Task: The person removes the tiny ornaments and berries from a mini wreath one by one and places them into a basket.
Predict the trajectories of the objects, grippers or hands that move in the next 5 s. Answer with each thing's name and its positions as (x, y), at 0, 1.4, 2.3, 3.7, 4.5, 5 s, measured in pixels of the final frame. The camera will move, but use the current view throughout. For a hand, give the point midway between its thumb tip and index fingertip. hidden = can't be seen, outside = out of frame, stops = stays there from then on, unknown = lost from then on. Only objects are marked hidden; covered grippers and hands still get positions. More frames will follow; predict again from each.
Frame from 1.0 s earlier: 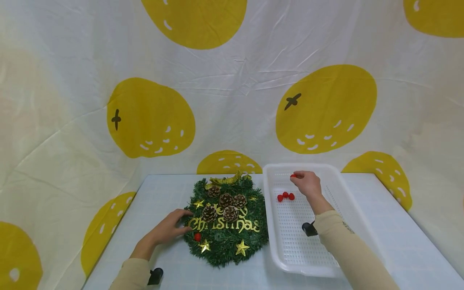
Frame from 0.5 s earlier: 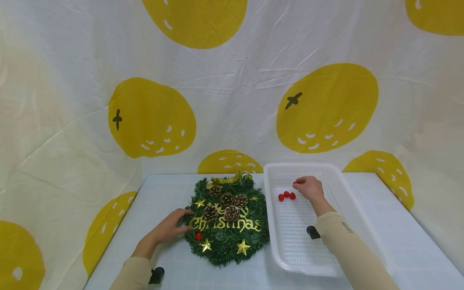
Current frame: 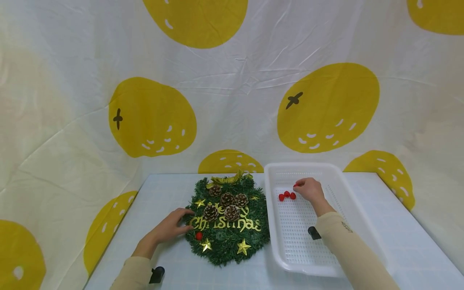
right hand: (297, 189) (288, 170) (252, 181) (210, 220) (203, 229) (198, 234)

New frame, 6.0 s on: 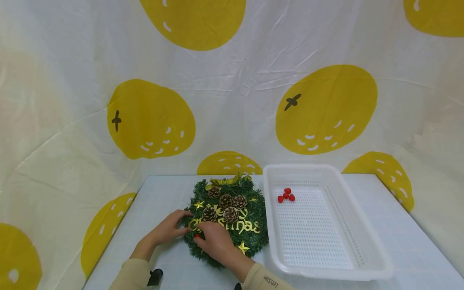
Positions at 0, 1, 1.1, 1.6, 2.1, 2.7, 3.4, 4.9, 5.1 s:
small red berry: (196, 237) (196, 239) (196, 239) (196, 239) (196, 237) (199, 234) (204, 208) (260, 160) (271, 157)
right hand: (192, 237) (194, 246) (195, 246) (195, 245) (194, 242) (194, 238) (199, 211) (257, 159) (268, 158)

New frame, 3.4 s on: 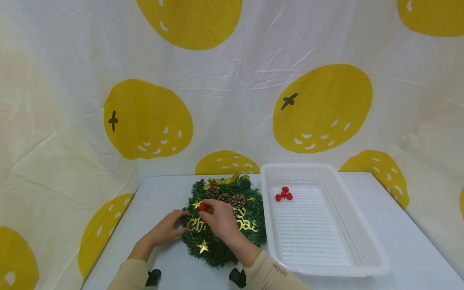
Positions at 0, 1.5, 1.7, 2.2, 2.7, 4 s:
small red berry: (202, 207) (258, 159) (269, 156) (288, 164) (294, 178) (293, 191)
right hand: (197, 210) (254, 158) (266, 157) (288, 165) (295, 180) (297, 191)

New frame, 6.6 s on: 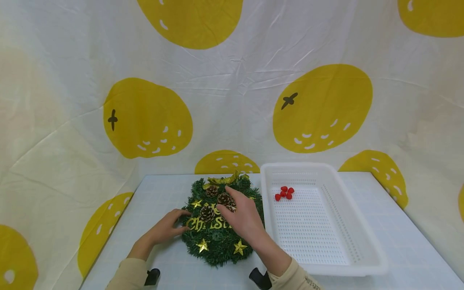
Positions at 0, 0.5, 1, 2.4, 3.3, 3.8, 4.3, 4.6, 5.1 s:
white-tipped pine cone: (228, 214) (228, 214) (228, 214) (228, 211) (226, 207) (225, 198) (229, 188) (234, 180) (253, 163)
right hand: (220, 197) (222, 206) (223, 214) (225, 213) (222, 208) (219, 198) (225, 186) (232, 179) (251, 161)

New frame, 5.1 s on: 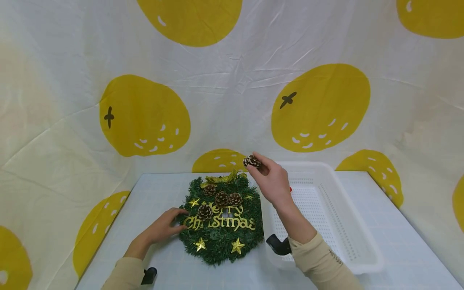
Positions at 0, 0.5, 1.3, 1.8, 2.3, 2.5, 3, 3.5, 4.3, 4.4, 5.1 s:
white-tipped pine cone: (252, 162) (267, 158) (285, 164) (292, 173) (296, 178) (296, 180) (298, 185) (298, 186) (297, 191) stops
right hand: (250, 160) (263, 156) (283, 162) (291, 172) (294, 178) (295, 180) (297, 186) (299, 188) (293, 181) (291, 180) (271, 176)

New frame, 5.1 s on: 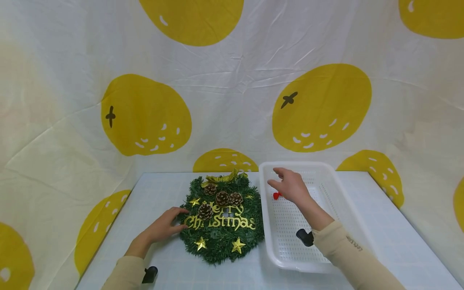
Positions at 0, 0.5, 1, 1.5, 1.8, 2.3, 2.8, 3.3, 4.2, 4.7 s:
right hand: (272, 176) (257, 180) (240, 192) (229, 203) (223, 206) (210, 210) (209, 213) (209, 214) (206, 216) (204, 214)

